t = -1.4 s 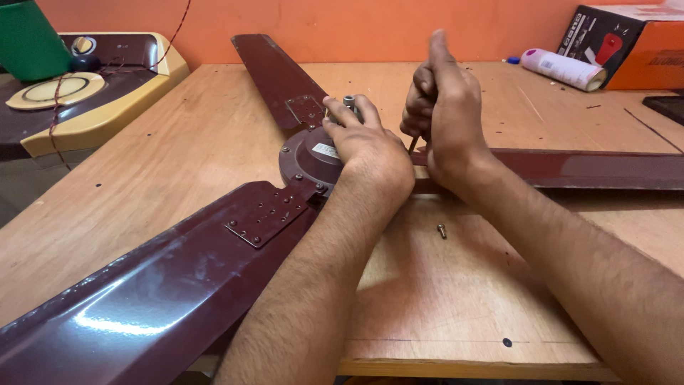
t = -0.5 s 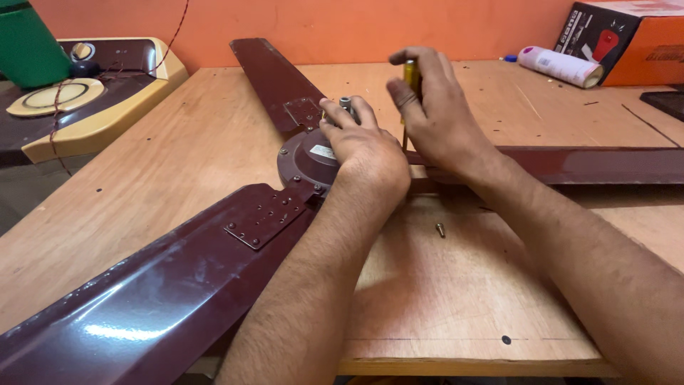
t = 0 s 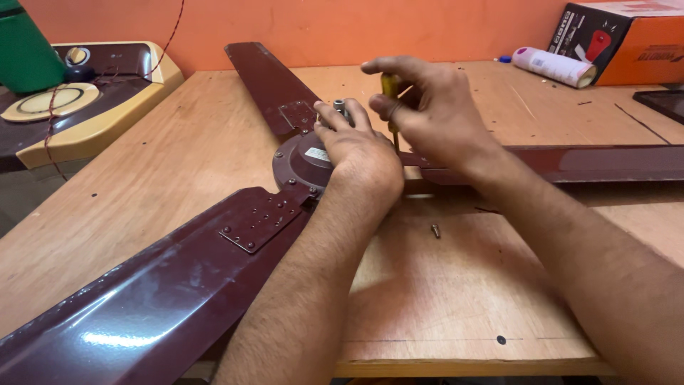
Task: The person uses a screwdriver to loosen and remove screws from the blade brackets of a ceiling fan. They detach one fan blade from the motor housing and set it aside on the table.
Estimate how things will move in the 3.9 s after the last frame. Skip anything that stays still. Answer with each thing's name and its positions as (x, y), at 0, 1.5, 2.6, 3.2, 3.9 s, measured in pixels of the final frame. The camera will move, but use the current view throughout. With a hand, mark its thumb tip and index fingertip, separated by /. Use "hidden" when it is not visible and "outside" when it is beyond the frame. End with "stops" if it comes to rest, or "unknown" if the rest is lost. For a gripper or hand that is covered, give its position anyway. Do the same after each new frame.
yellow-handled screwdriver: (391, 107) (415, 110) stops
right hand: (377, 105)/(370, 70) (411, 58)/(434, 94) (445, 39)/(416, 75) (442, 21)/(444, 87) (449, 43)/(416, 75)

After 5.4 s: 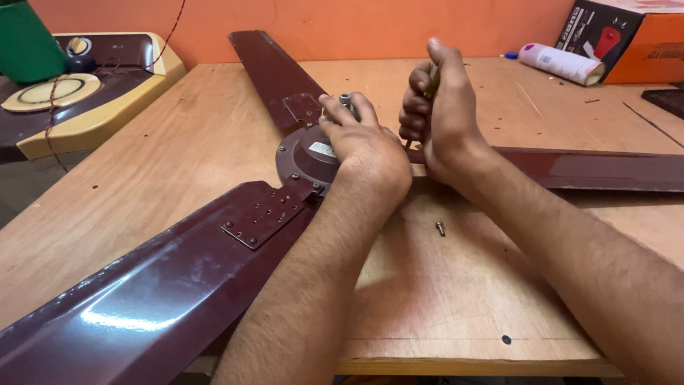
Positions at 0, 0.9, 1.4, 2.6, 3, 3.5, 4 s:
right hand: (436, 46)/(434, 94) (459, 34)/(424, 71) (420, 35)/(433, 78) (442, 15)/(434, 84) (457, 30)/(421, 64) (458, 37)/(422, 90) (443, 36)/(413, 78)

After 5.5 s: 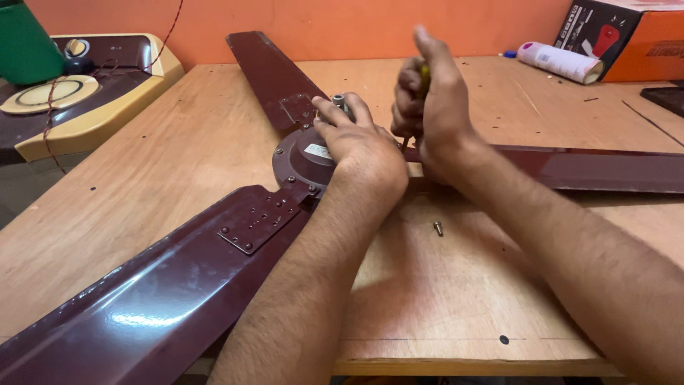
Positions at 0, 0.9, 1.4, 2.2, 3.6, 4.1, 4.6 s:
right hand: (426, 30)/(421, 86) (391, 82)/(408, 57) (398, 87)/(413, 47) (402, 86)/(399, 51) (393, 76)/(396, 48) stops

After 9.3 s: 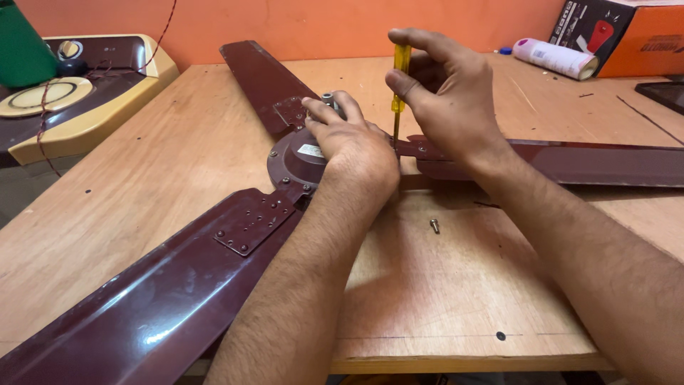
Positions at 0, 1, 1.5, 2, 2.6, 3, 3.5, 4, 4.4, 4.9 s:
right hand: (391, 76)/(395, 34) (386, 77)/(389, 37) (390, 77)/(385, 30) (386, 80)/(384, 35) (386, 80)/(388, 34) (389, 78)/(386, 34) (392, 74)/(390, 30) (391, 77)/(395, 32) (385, 81)/(385, 38) (379, 85)/(390, 42)

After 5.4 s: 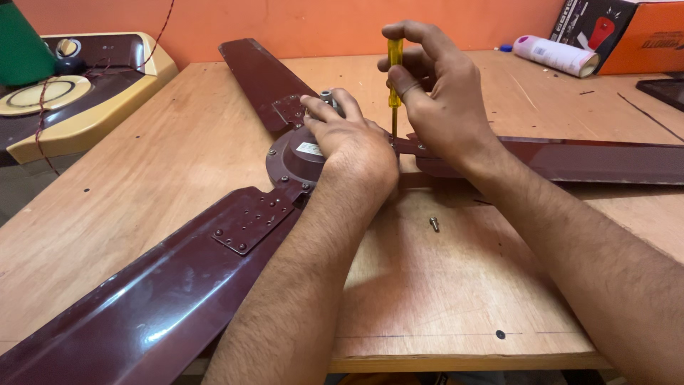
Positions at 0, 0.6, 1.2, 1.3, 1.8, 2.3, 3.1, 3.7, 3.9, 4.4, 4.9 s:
yellow-handled screwdriver: (394, 87) (395, 87) (395, 87) (393, 86) (392, 89) (397, 87) (414, 113) (406, 131) (404, 129) (407, 131) (447, 123)
small metal screw: (394, 140) (393, 139) (393, 139) (393, 139) (394, 141) (396, 140) hidden hidden hidden hidden (421, 181)
right hand: (390, 71)/(389, 30) (388, 74)/(390, 31) (390, 73)/(395, 26) (388, 73)/(391, 28) (382, 85)/(388, 35) (383, 80)/(393, 34) (390, 128)/(405, 121) (415, 145)/(397, 134) (418, 143)/(386, 129) (421, 143)/(391, 130) (414, 154)/(433, 156)

